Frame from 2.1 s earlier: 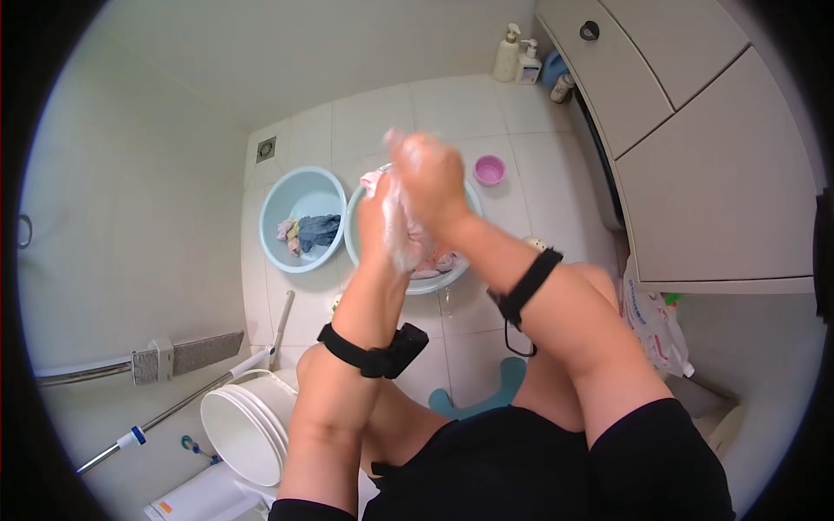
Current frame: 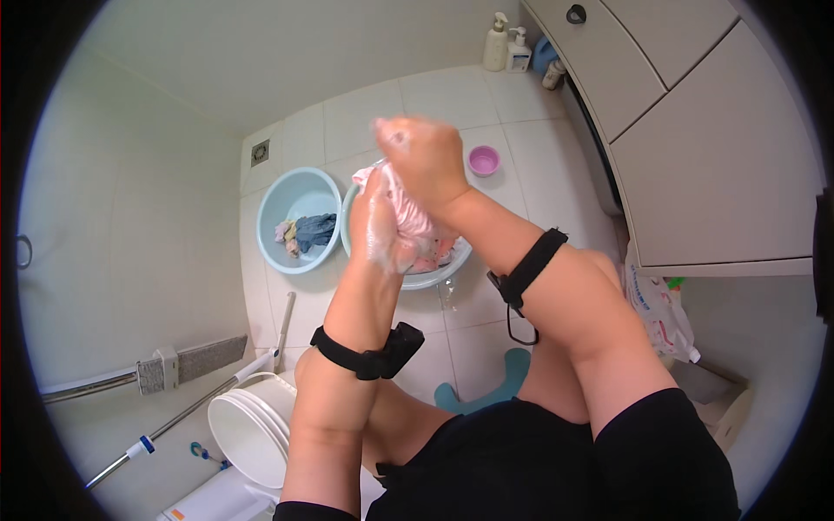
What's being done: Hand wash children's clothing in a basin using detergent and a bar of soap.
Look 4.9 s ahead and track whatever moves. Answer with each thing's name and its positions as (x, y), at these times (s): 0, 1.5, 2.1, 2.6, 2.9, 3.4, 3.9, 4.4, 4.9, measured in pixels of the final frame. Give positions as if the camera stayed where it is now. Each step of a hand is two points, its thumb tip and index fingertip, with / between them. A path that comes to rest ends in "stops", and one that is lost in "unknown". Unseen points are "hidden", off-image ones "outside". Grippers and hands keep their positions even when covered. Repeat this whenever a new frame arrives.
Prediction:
pink cartoon-print child's garment: (409, 216) (434, 228) (402, 252) (364, 170) (363, 181) (411, 228) (359, 178) (413, 226) (351, 170)
left hand: (381, 163)/(394, 163) (344, 170)/(362, 170) (368, 164)/(383, 162) (344, 175)/(358, 177) (346, 167)/(361, 167) (376, 164)/(393, 167) (349, 170)/(365, 169) (379, 156)/(393, 158) (355, 163)/(373, 159)
right hand: (357, 171)/(377, 178) (337, 217)/(339, 207) (374, 165)/(375, 153) (344, 205)/(346, 202) (345, 217)/(347, 214) (374, 150)/(385, 159) (341, 219)/(346, 210) (371, 150)/(375, 154) (338, 189)/(353, 190)

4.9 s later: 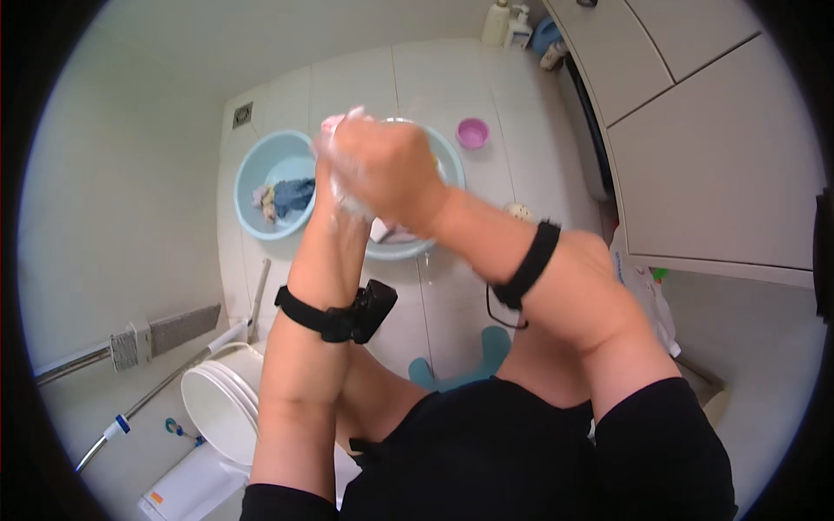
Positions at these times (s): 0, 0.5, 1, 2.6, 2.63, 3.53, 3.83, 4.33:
pink cartoon-print child's garment: (347, 122) (401, 204) (390, 171) (386, 136) (388, 135) (379, 177) (396, 164) (397, 166)
left hand: (351, 117)/(371, 115) (370, 107)/(387, 110) (351, 93)/(378, 94) (346, 100)/(341, 102) (345, 101)/(340, 102) (352, 88)/(379, 98) (360, 93)/(378, 96) (371, 91)/(393, 102)
right hand: (332, 140)/(347, 142) (356, 118)/(362, 116) (353, 107)/(373, 118) (380, 64)/(364, 65) (379, 70)/(364, 72) (345, 95)/(355, 105) (359, 89)/(372, 98) (368, 84)/(376, 97)

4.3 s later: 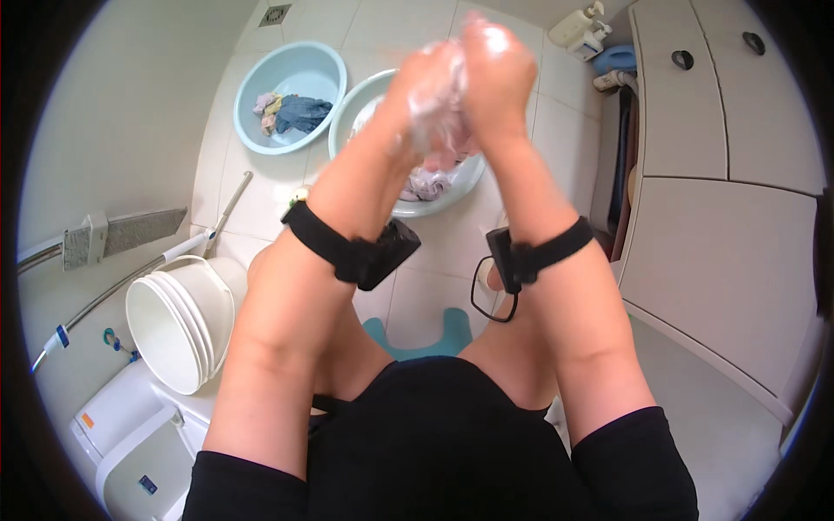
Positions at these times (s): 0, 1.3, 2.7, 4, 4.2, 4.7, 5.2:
pink cartoon-print child's garment: (448, 130) (435, 63) (399, 119) (398, 121) (417, 134) (390, 127) (391, 118)
left hand: (455, 40)/(470, 61) outside/(431, 19) (401, 92)/(417, 106) (401, 101)/(411, 112) (407, 101)/(417, 113) (393, 96)/(410, 109) (391, 98)/(405, 109)
right hand: (459, 32)/(456, 49) (471, 0)/(465, 21) (400, 109)/(407, 114) (394, 118)/(403, 128) (410, 102)/(415, 109) (392, 104)/(396, 108) (381, 124)/(385, 125)

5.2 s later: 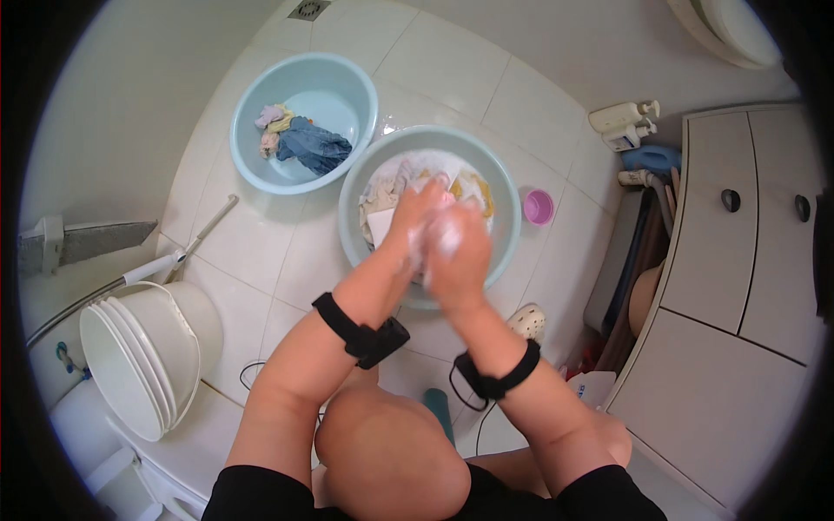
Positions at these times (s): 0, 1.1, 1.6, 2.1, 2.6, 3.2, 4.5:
pink cartoon-print child's garment: (442, 206) (464, 209) (458, 238) (457, 242) (506, 179) (511, 247) (422, 193)
left hand: (445, 175)/(456, 193) (451, 166)/(460, 164) (463, 173)/(474, 192) (478, 182)/(478, 198) (548, 127)/(542, 133) (633, 159)/(614, 102) (465, 139)/(491, 86)
right hand: (433, 216)/(436, 218) (493, 208)/(492, 193) (471, 192)/(471, 194) (467, 205)/(466, 205) (560, 120)/(537, 134) (618, 148)/(617, 132) (626, 503)/(641, 479)

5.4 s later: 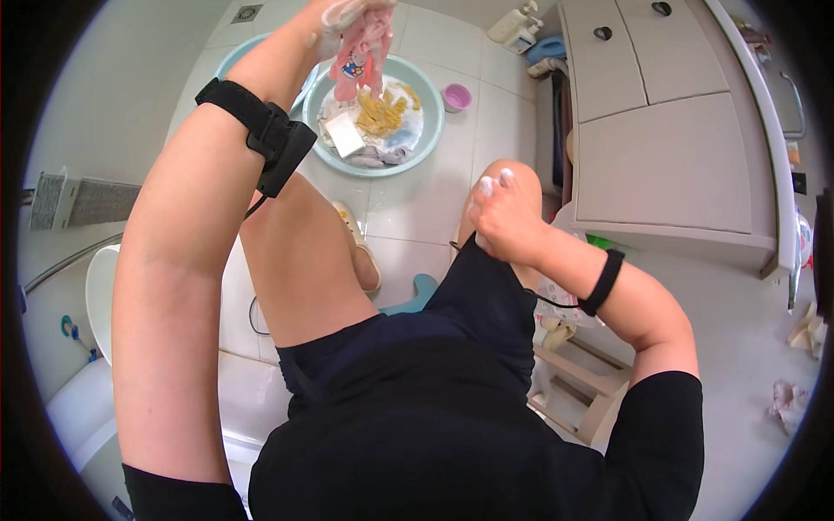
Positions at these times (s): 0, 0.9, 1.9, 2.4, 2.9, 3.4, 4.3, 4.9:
pink cartoon-print child's garment: (361, 49) (358, 49) (413, 38) (418, 41) (400, 80) (377, 98) (365, 91) (385, 94)
left hand: outside outside (440, 11)/(450, 0) outside (389, 42)/(399, 45) (374, 74)/(384, 83) (372, 78)/(382, 83) (347, 72)/(376, 75)
right hand: (486, 227)/(486, 220) (366, 319)/(366, 314) (447, 3)/outside (455, 3)/outside (411, 64)/(403, 52) (375, 80)/(379, 78) (368, 86)/(373, 90) (416, 59)/(412, 70)

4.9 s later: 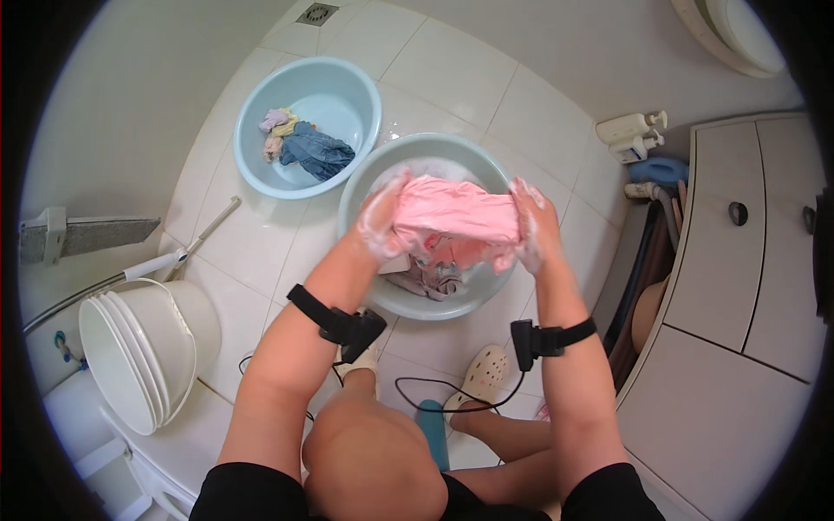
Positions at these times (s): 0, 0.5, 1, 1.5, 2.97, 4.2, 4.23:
pink cartoon-print child's garment: (456, 219) (479, 219) (452, 221) (437, 204) (431, 202) (449, 225) (456, 224)
left hand: (414, 168)/(452, 185) (468, 229)/(481, 222) (432, 181)/(466, 192) (432, 178)/(449, 180) (425, 176)/(440, 181) (449, 191)/(459, 203) (451, 192)/(460, 206)
right hand: (514, 180)/(503, 188) (505, 202)/(481, 172) (484, 212)/(481, 198) (439, 241)/(455, 195) (435, 225)/(440, 222) (452, 213)/(457, 221) (461, 206)/(464, 215)

